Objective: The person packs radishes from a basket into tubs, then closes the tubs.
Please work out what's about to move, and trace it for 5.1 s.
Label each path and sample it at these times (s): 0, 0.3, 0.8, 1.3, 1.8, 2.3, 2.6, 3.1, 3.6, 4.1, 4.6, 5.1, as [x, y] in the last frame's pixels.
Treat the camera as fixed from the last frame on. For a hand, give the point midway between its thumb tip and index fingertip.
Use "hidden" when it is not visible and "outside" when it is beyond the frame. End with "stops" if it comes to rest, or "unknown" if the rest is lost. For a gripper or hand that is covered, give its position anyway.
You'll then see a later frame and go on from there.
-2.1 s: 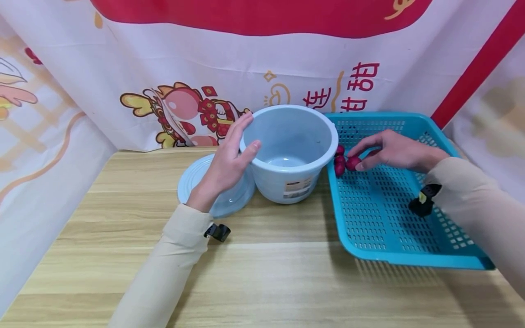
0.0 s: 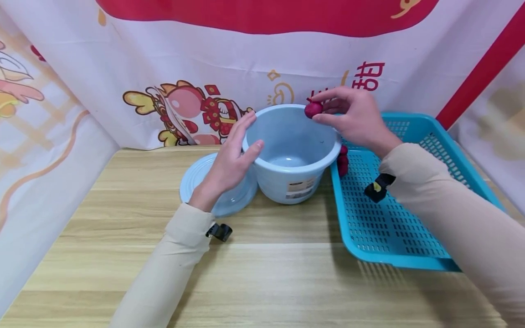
small red radish: [313, 109] [303, 114] [301, 118] [300, 121] [283, 162] stops
right hand: [308, 109] [299, 113] [298, 117] [297, 120] [297, 121] [299, 116] [316, 101] [338, 117] [340, 147] [340, 161] stops

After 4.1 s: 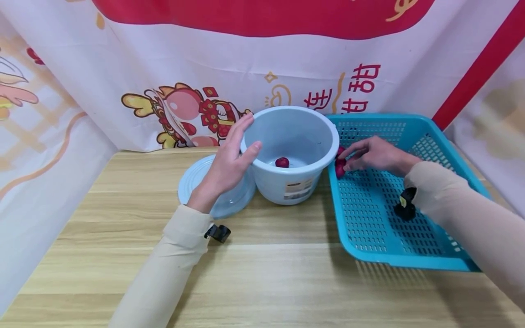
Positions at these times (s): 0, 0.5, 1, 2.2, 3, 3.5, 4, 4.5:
small red radish: [340, 171] [340, 170] [341, 167] [342, 110] [308, 107] [291, 123] [288, 135] [286, 142]
right hand: [337, 162] [334, 166] [335, 164] [341, 105] [305, 103] [289, 122] [286, 133] [286, 139]

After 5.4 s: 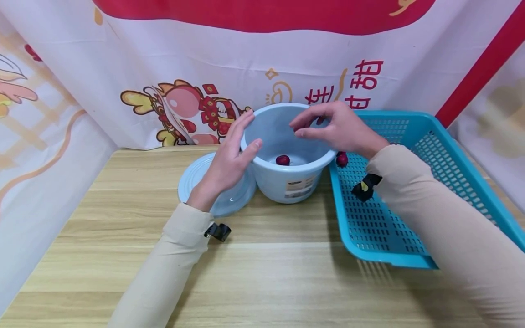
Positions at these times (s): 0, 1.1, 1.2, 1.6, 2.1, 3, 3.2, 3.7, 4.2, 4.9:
small red radish: [342, 149] [342, 149] [342, 149] [342, 149] [342, 148] [343, 150] [343, 146] [352, 114] [340, 102] [304, 116]
right hand: [290, 129] [341, 124] [341, 127] [340, 138] [339, 144] [339, 147] [339, 142] [348, 110] [339, 97] [302, 113]

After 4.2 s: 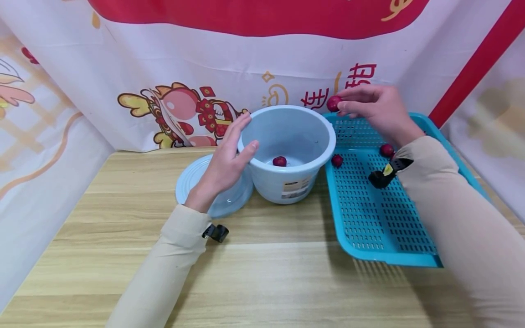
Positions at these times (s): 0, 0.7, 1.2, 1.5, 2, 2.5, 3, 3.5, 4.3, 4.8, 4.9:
small red radish: [335, 104] [299, 118] [287, 134] [286, 138] [286, 142] [286, 145] hidden hidden hidden hidden hidden
right hand: [334, 99] [298, 115] [285, 132] [285, 137] [284, 139] [284, 142] [284, 143] [286, 141] [330, 112] [341, 126] [340, 131]

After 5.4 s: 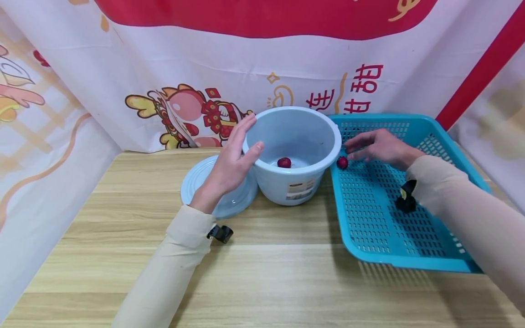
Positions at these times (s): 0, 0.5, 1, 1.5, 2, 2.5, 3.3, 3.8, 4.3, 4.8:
small red radish: [342, 163] [342, 162] [345, 158] [356, 138] [354, 122] [338, 106] [300, 113] [288, 132] [288, 136] [288, 137]
right hand: [341, 151] [336, 159] [340, 156] [350, 136] [350, 118] [335, 101] [297, 112] [284, 130] [284, 136] [284, 136]

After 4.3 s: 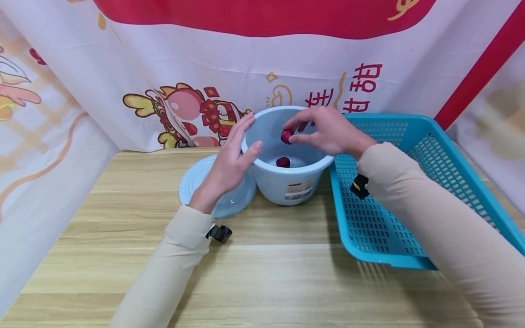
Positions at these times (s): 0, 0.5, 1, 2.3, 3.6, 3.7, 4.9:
small red radish: [392, 154] [392, 154] [392, 154] [392, 154] [389, 157] [389, 157] [375, 126]
right hand: [283, 135] [283, 135] [287, 128] [381, 137] [387, 154] [387, 154] [371, 124]

